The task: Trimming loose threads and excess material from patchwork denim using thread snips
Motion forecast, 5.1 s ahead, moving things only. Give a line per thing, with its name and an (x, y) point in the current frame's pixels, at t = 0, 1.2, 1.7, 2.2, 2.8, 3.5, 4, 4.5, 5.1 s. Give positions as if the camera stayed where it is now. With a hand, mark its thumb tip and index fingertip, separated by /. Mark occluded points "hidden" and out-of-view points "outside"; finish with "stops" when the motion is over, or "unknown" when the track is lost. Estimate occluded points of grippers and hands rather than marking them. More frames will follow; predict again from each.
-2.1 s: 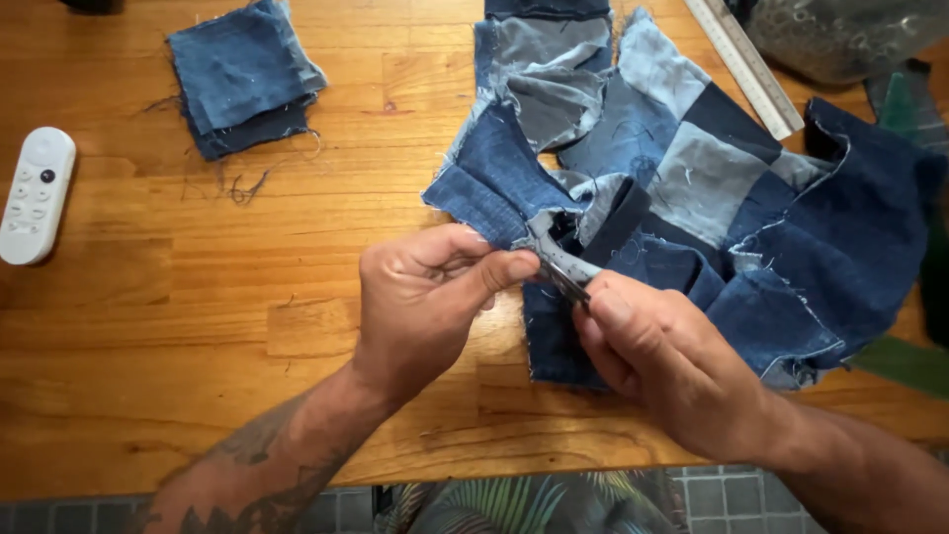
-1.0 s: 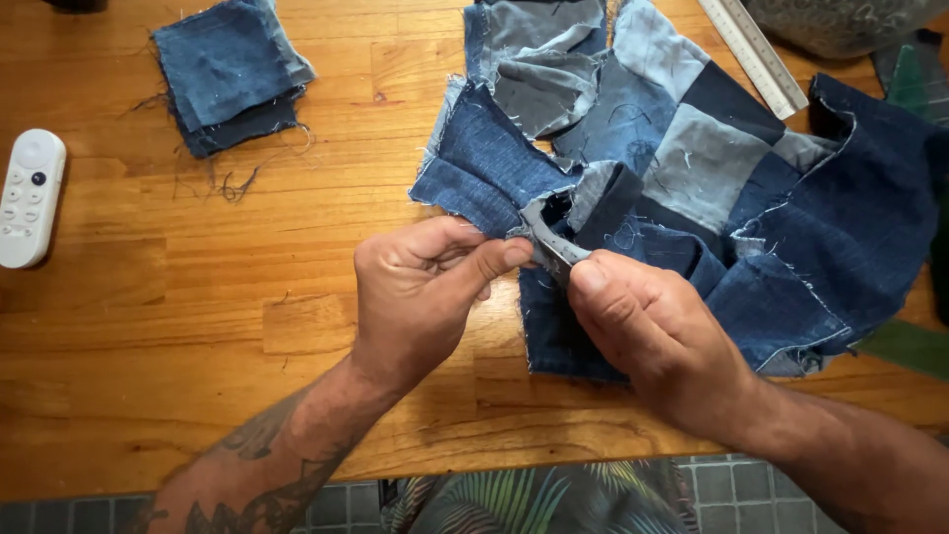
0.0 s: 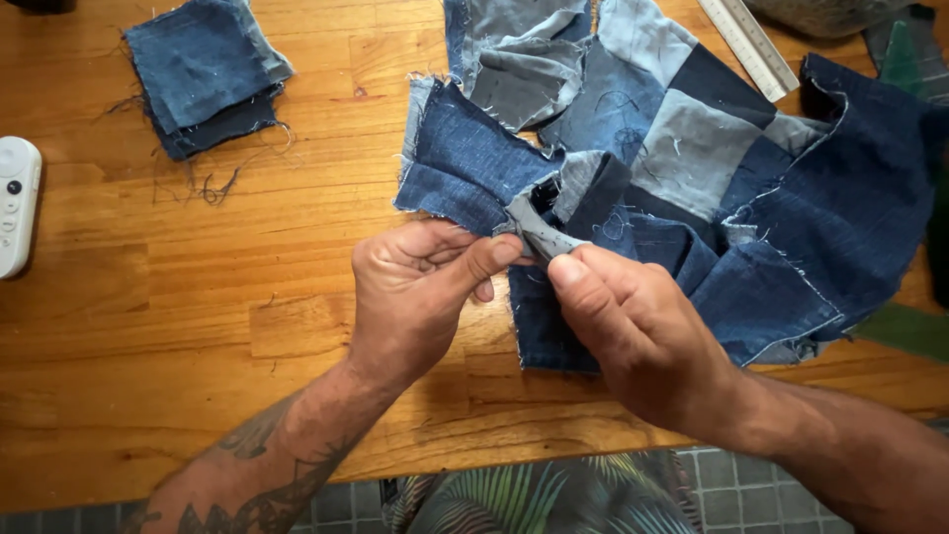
blue-handled thread snips: (540, 252) (613, 227) (609, 228) (624, 236) (611, 239) (533, 272) (539, 262) (541, 260) (548, 259)
patchwork denim piece: (675, 205) (663, 206) (658, 201) (653, 185) (663, 193) (660, 207) stops
left hand: (515, 243)/(508, 250) (532, 262)/(516, 247) (499, 246)/(476, 281) (501, 266)/(486, 266) (522, 265)/(502, 289) (499, 240)/(492, 259) (496, 238)/(494, 252) (503, 241)/(499, 258) (507, 244)/(503, 254)
right hand: (563, 266)/(590, 325) (558, 242)/(570, 249) (568, 242)/(612, 264) (580, 244)/(597, 237) (567, 251)/(585, 238) (559, 297)/(577, 333) (557, 289)/(583, 326) (558, 287)/(581, 327) (565, 272)/(583, 331)

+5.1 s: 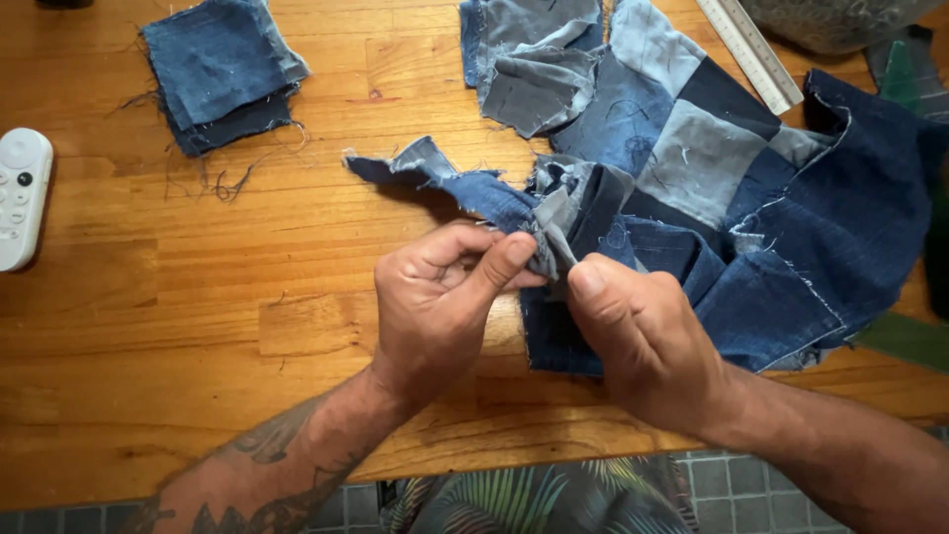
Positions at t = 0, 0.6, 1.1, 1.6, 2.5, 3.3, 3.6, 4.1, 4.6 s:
blue-handled thread snips: (565, 261) (562, 263) (562, 263) (560, 260) (568, 266) (559, 259) (565, 266) (576, 268) (652, 256)
left hand: (526, 246)/(521, 255) (525, 243)/(519, 261) (528, 242)/(526, 264) (531, 246)/(518, 266) (521, 240)/(516, 256) (530, 249)/(507, 262) (527, 247)/(519, 262) (524, 253)/(509, 257) (538, 282)/(518, 282)
right hand: (583, 274)/(598, 334) (582, 277)/(602, 342) (582, 275)/(607, 334) (579, 280)/(605, 329) (589, 272)/(620, 339) (580, 277)/(613, 330) (585, 272)/(617, 332) (599, 265)/(618, 333) (577, 272)/(599, 249)

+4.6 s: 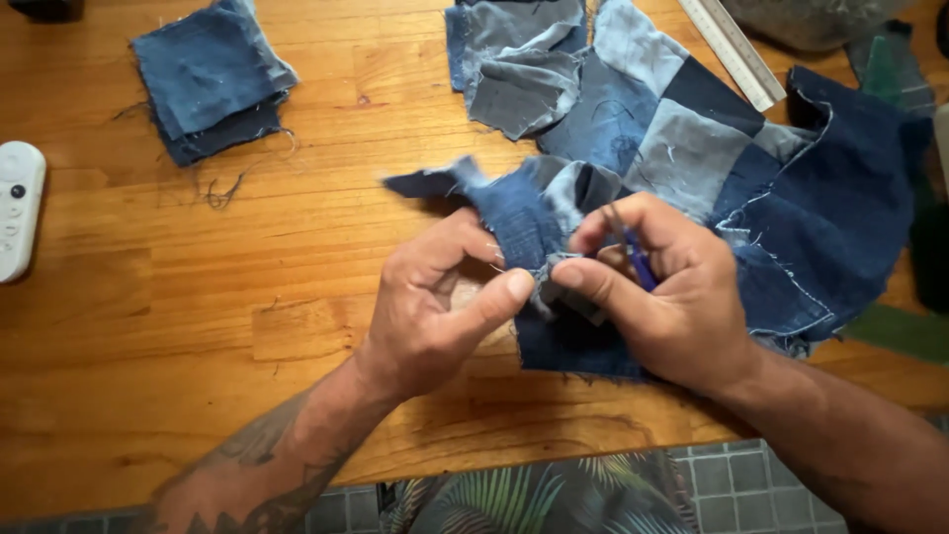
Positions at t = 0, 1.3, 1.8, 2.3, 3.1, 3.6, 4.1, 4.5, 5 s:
blue-handled thread snips: (635, 252) (659, 278) (661, 317) (620, 296) (553, 261) stops
patchwork denim piece: (670, 196) (657, 209) (650, 209) (657, 201) (660, 210) stops
left hand: (522, 280)/(503, 281) (533, 277)/(492, 312) (523, 271)/(444, 306) (529, 279)/(534, 265) (518, 254)/(433, 296) (524, 259)/(449, 296) (527, 260)/(446, 299) (523, 271)/(521, 262) (521, 257)/(519, 264)
right hand: (562, 270)/(583, 247) (590, 254)/(606, 261) (588, 268)/(597, 290) (557, 291)/(570, 258) (580, 258)/(564, 320) (569, 257)/(570, 311) (560, 265)/(578, 322) (578, 264)/(587, 335) (571, 263)/(587, 320)

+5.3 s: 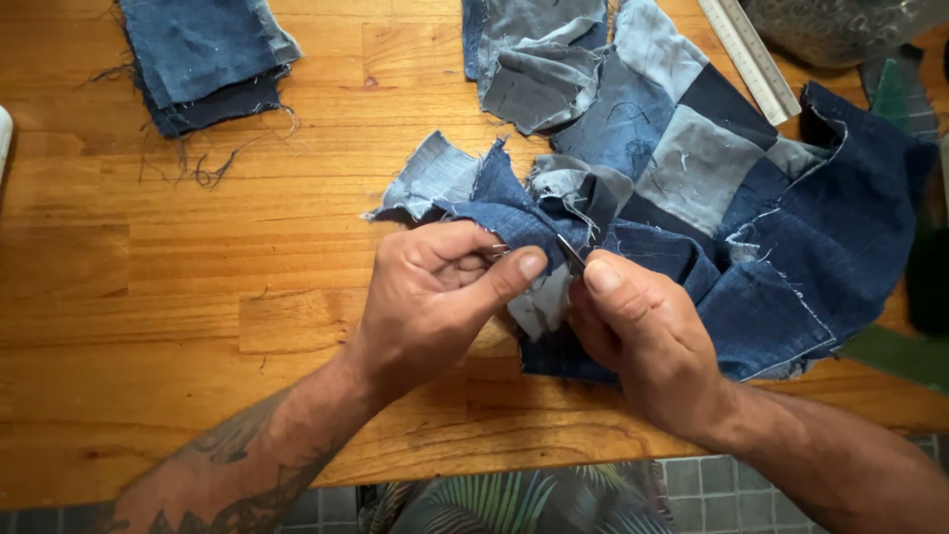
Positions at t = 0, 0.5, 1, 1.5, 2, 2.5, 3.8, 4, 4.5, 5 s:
blue-handled thread snips: (574, 260) (570, 259) (571, 266) (635, 244) (655, 262) (652, 272) (571, 263) stops
left hand: (539, 264)/(508, 293) (534, 261)/(523, 269) (538, 261)/(496, 298) (554, 289)/(550, 286) (543, 280)/(514, 300) (544, 284)/(521, 292) (523, 250)/(530, 243) (522, 247)/(530, 247) (523, 249)/(539, 240) (521, 248)/(533, 239)
right hand: (598, 268)/(605, 335) (593, 265)/(603, 330) (590, 274)/(600, 328) (570, 263)/(580, 255) (595, 258)/(606, 269) (587, 263)/(612, 247) (590, 275)/(607, 339) (590, 277)/(605, 331) (600, 277)/(614, 335) (606, 283)/(621, 333)

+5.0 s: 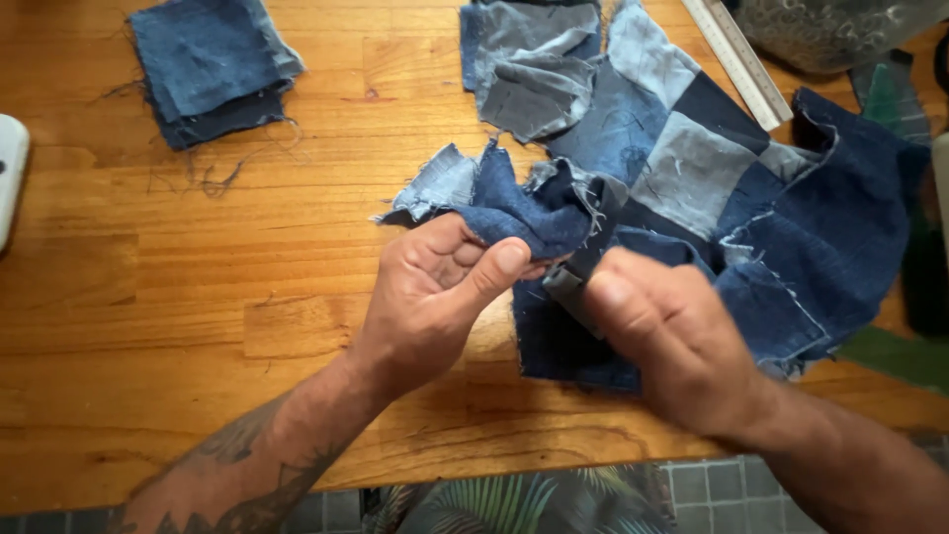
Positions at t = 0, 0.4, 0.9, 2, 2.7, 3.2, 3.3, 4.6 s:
blue-handled thread snips: (570, 268) (568, 269) (570, 268) (562, 271) (564, 268) (668, 275) (645, 271) (482, 137)
patchwork denim piece: (678, 224) (681, 225) (685, 224) (682, 224) (685, 224) (686, 217) (686, 216) (599, 178)
left hand: (519, 253)/(531, 244) (523, 264)/(533, 251) (527, 270)/(535, 261) (528, 273)/(492, 295) (528, 271)/(509, 289) (540, 282)/(545, 274) (541, 287)/(530, 293) (423, 171)/(420, 206)
right hand: (602, 286)/(618, 336) (589, 282)/(608, 328) (594, 281)/(615, 329) (587, 283)/(608, 328) (585, 280)/(609, 333) (577, 280)/(607, 215) (570, 273)/(580, 245) (445, 145)/(451, 163)

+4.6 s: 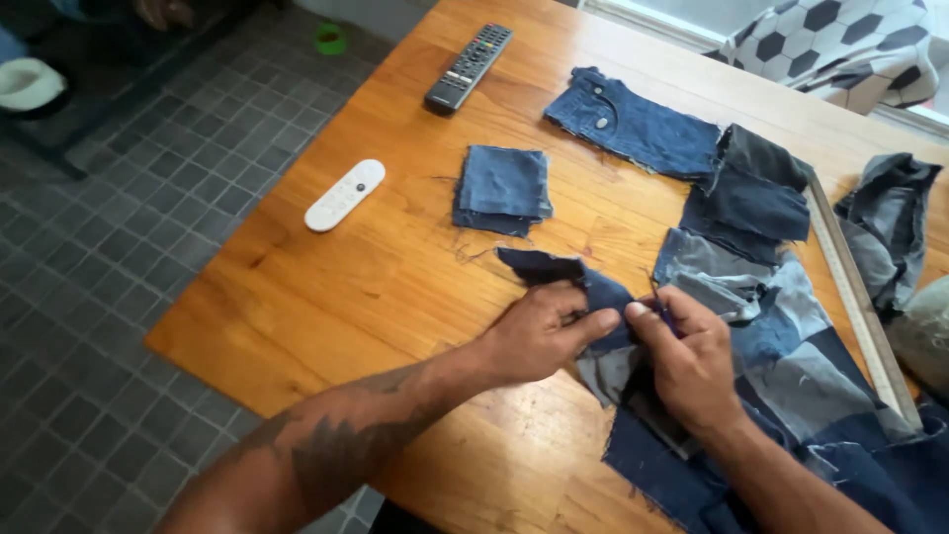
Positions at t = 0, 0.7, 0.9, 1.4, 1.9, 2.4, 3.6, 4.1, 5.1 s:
blue-handled thread snips: (663, 311) (679, 332) (681, 331) (624, 323) (623, 324) (625, 326) (644, 334) (631, 320) (625, 321)
patchwork denim piece: (749, 383) (776, 391) (767, 394) (758, 392) (754, 390) (756, 391) (759, 397) (746, 380) (762, 397)
left hand: (623, 314)/(600, 333) (605, 316)/(588, 346) (612, 317)/(601, 344) (610, 311)/(580, 357) (611, 322)/(577, 359) (613, 322)/(578, 364) (614, 321)/(587, 349) (617, 319)/(570, 334) (611, 310)/(602, 319)
right hand: (633, 303)/(630, 316) (634, 315)/(656, 315) (653, 308)/(656, 314) (639, 330)/(630, 377) (637, 332)/(642, 375) (636, 333)/(650, 375) (661, 322)/(639, 371) (650, 322)/(642, 371) (636, 329)/(637, 382)

